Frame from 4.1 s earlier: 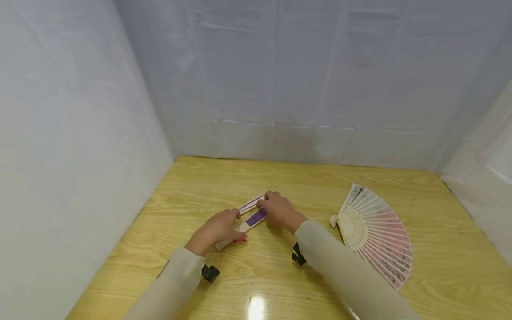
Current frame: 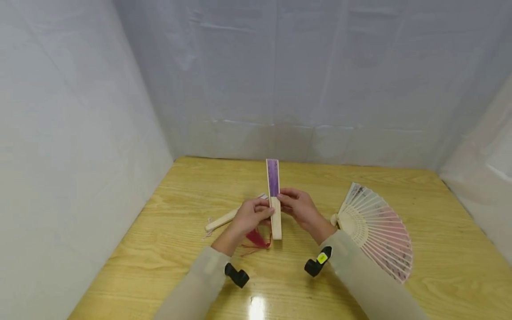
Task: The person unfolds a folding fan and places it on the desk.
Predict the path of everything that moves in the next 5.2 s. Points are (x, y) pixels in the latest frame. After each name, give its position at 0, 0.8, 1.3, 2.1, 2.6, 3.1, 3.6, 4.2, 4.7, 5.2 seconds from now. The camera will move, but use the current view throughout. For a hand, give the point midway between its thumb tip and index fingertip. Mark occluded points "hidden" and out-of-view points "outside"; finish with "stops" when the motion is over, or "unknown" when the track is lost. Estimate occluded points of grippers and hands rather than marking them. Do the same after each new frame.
purple folding fan with red tassel: (274, 199) (274, 196) (274, 193) (274, 190) (275, 187) stops
left hand: (267, 206) (266, 207) (263, 205) (265, 205) (262, 203) (258, 202) (257, 202) (257, 203) (255, 202) (250, 199)
right hand: (271, 192) (272, 193) (276, 192) (278, 191) (281, 189) (279, 198) (282, 202) (287, 209) (289, 214) (290, 216)

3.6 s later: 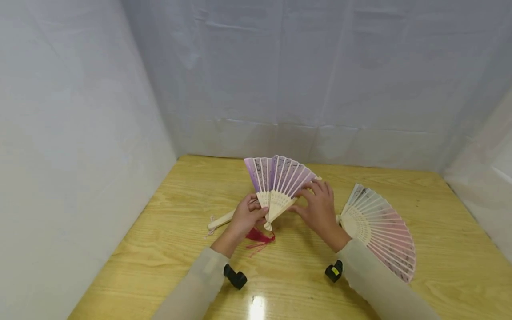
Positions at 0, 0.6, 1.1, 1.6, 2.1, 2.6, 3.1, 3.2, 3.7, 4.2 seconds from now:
purple folding fan with red tassel: (279, 186) (281, 187) (280, 186) (278, 184) (277, 183) (280, 182) (286, 182) (288, 181) (303, 187) (305, 201)
left hand: (260, 201) (260, 203) (257, 202) (253, 199) (250, 196) (249, 194) (250, 190) (252, 188) (263, 181) (269, 185)
right hand: (285, 202) (290, 209) (291, 214) (292, 216) (291, 218) (286, 222) (283, 226) (282, 227) (275, 229) (270, 233)

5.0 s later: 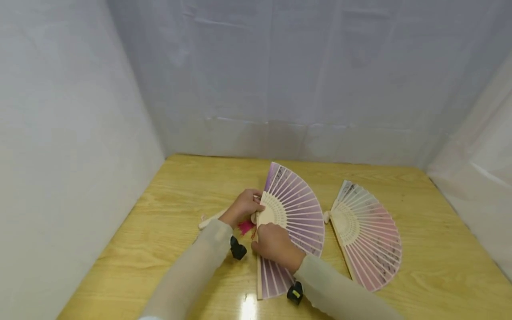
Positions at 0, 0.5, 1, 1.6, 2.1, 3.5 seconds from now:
purple folding fan with red tassel: (290, 221) (289, 226) (289, 227) (290, 227) (288, 233) (288, 233)
white folding fan with red pattern: (220, 215) (220, 215) (220, 215) (220, 215) (220, 215) (235, 208)
left hand: (259, 201) (257, 204) (254, 204) (255, 200) (245, 195) (224, 206)
right hand: (253, 242) (252, 242) (255, 240) (257, 236) (256, 224) (245, 196)

